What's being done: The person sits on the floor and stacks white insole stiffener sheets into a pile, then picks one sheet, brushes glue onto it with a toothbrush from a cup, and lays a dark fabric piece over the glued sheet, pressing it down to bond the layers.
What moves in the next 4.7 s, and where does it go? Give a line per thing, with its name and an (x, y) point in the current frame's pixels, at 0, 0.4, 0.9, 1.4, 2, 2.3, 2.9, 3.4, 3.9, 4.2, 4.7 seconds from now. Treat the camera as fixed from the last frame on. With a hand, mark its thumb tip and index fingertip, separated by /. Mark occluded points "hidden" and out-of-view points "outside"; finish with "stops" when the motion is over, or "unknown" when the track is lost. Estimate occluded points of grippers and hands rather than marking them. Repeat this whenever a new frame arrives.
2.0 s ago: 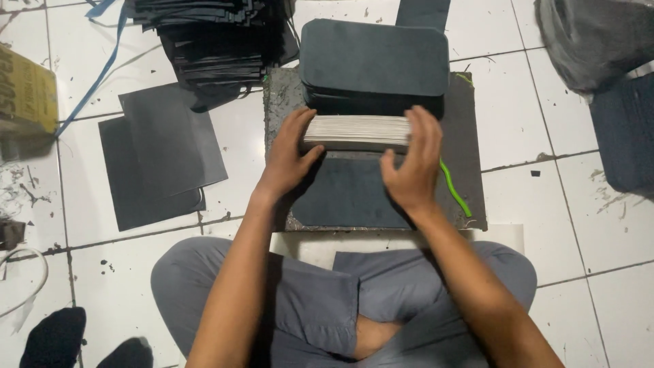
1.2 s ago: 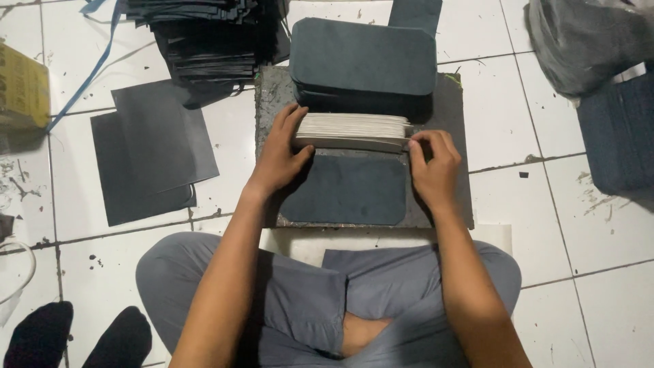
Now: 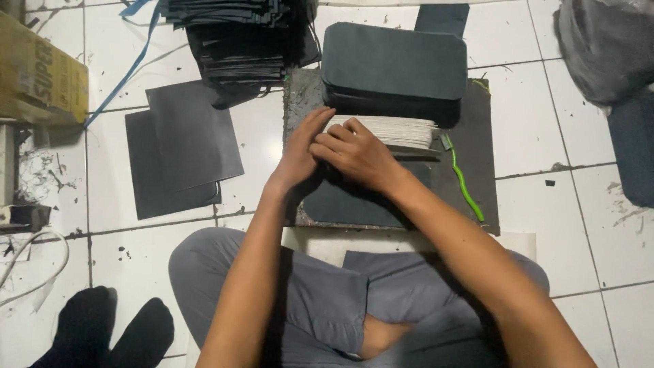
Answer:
white rounded stiffener strip: hidden hidden hidden hidden hidden (394, 120) (450, 114) (507, 116) (395, 154) hidden hidden
left hand: (323, 140)/(334, 111) (336, 145)/(336, 108) (337, 142)/(337, 106) (339, 143)/(341, 108) (339, 145)/(339, 107) (340, 144)/(338, 107) (342, 143)/(340, 107) (338, 141)/(337, 105) (331, 156)/(338, 107) (332, 145)/(335, 106) (336, 140)/(342, 107)
right hand: (316, 149)/(314, 145) (381, 137)/(378, 108) (416, 164)/(454, 120) (434, 153)/(438, 122) (435, 132)/(436, 127) (450, 125)/(452, 123) (520, 126)/(529, 119) (512, 122)/(524, 110) (335, 146)/(327, 137) (417, 157)/(433, 116) (416, 151)/(442, 110)

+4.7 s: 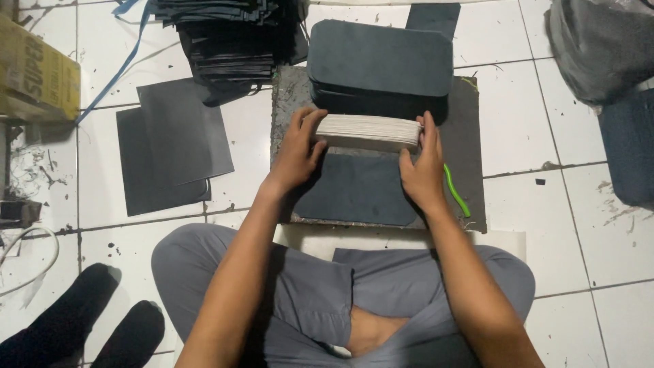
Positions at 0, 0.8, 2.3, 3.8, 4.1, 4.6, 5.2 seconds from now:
pair of white stiffener strips: hidden hidden (395, 109) (380, 152) (387, 153) hidden hidden
left hand: (324, 144)/(328, 112) (325, 146)/(329, 113) (331, 152)/(319, 106) (320, 158)/(332, 118) (330, 161)/(328, 108) (329, 144)/(329, 115) (330, 149)/(329, 117)
right hand: (404, 154)/(427, 113) (424, 140)/(420, 124) (469, 117)/(474, 111) (320, 161)/(307, 150) (352, 157)/(353, 131) (412, 154)/(424, 114) (399, 154)/(405, 121)

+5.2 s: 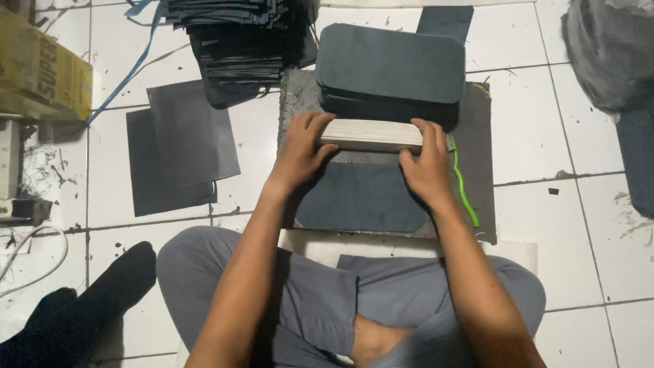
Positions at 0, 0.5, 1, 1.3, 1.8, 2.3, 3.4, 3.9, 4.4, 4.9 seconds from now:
stack of white stiffener strips: (372, 134) (367, 132) (361, 130) (361, 131) (350, 135) (312, 109) (302, 91) stops
dark rounded fabric piece: (362, 197) (362, 197) (362, 197) (362, 197) (362, 197) (362, 197) (367, 202) (377, 194) (380, 187) (381, 172)
left hand: (335, 149)/(335, 117) (334, 149)/(338, 117) (327, 144)/(332, 112) (325, 147)/(319, 104) (309, 137)/(296, 104) (299, 67)/(298, 45) (304, 137)/(307, 124) (358, 224)/(360, 193) (358, 232)/(361, 190) (360, 204)/(363, 172)
right hand: (404, 156)/(411, 123) (402, 150)/(403, 115) (393, 149)/(395, 120) (398, 151)/(402, 120) (393, 149)/(411, 118) (319, 148)/(334, 140) (415, 208)/(418, 198) (419, 193)/(438, 178) (436, 181)/(442, 169) (441, 168)/(446, 160)

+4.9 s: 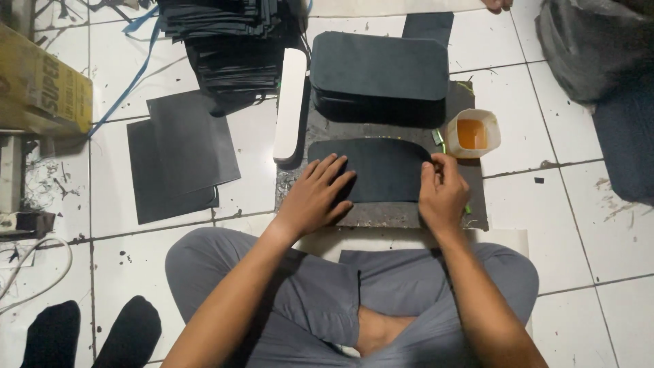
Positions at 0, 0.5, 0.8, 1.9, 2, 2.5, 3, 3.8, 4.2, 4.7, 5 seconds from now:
dark rounded fabric piece: (369, 171) (383, 150) (383, 116) (384, 64) stops
green toothbrush: (442, 148) hidden hidden (453, 155) (455, 160) (449, 162) (431, 163) (362, 161) (362, 164) (406, 169) (427, 156)
white rounded stiffener strip: hidden hidden hidden hidden hidden hidden hidden hidden hidden (331, 152) (369, 172)
small bunch of white strips: hidden hidden hidden (292, 83) (292, 84) (318, 156) (336, 139) (293, 79) (295, 78) hidden hidden
left hand: (351, 204)/(352, 173) (326, 144)/(304, 121) (314, 105)/(306, 90) (304, 106)/(281, 110) (303, 105)/(281, 109) (318, 172)/(319, 173) (344, 146)/(341, 161) (288, 96)/(286, 93) (291, 94)/(285, 87) (347, 160)/(337, 162) (377, 210)/(373, 201)
right hand: (426, 165)/(430, 157) (452, 141)/(453, 134) (453, 114)/(460, 106) (471, 172)/(473, 169) (474, 176)/(475, 173) (445, 173)/(452, 168) (417, 169)/(421, 167) (367, 181)/(369, 175) (365, 184)/(368, 177) (390, 182)/(392, 176) (425, 170)/(426, 166)

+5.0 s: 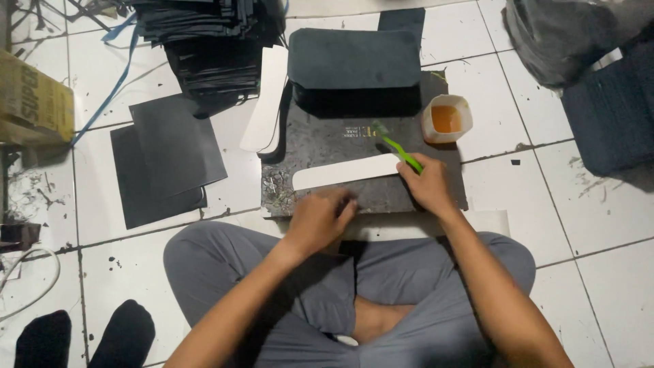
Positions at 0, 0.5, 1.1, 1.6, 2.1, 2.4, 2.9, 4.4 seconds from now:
green toothbrush: (400, 150) (475, 138) (468, 134) (484, 131) (513, 153) (526, 154) (526, 149) (385, 196)
white rounded stiffener strip: (347, 171) (355, 173) (360, 178) (363, 178) (364, 177) (364, 177) (359, 177) (357, 184)
left hand: (356, 205)/(352, 197) (357, 209)/(361, 175) (354, 189)/(359, 181) (360, 190)/(363, 180) (360, 190)/(363, 179) (357, 185)/(362, 172) (338, 182)/(346, 168) (315, 198)/(323, 188)
right hand: (400, 165)/(402, 162) (492, 161)/(492, 158) (493, 142)/(487, 139) (516, 139)/(510, 128) (545, 161)/(536, 152) (565, 164)/(557, 158) (556, 165)/(551, 152) (402, 217)/(397, 204)

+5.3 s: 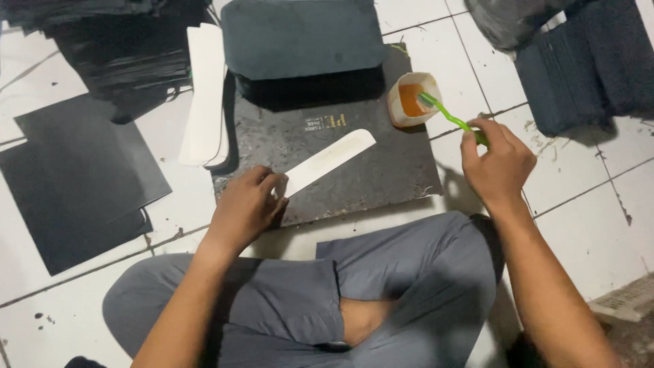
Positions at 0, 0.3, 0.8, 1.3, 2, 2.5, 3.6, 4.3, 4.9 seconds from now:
green toothbrush: (452, 118) (433, 104) (452, 113) (503, 122) (372, 154) (339, 175) (365, 161) (454, 103) (477, 137)
white rounded stiffener strip: (319, 166) (313, 152) (324, 155) stops
left hand: (282, 201)/(283, 181) (284, 196)/(288, 174) (290, 190)/(293, 177) (288, 187)/(288, 170) (273, 197)/(276, 181) (273, 197)/(270, 180) (277, 197)/(263, 186) (273, 195)/(262, 182) (266, 188)/(264, 180)
right hand: (469, 132)/(469, 127) (452, 113)/(453, 110) (487, 122)/(483, 115) (522, 142)/(522, 131) (391, 177)/(387, 163) (357, 196)/(353, 184) (383, 184)/(379, 170) (481, 109)/(477, 101) (499, 156)/(499, 144)

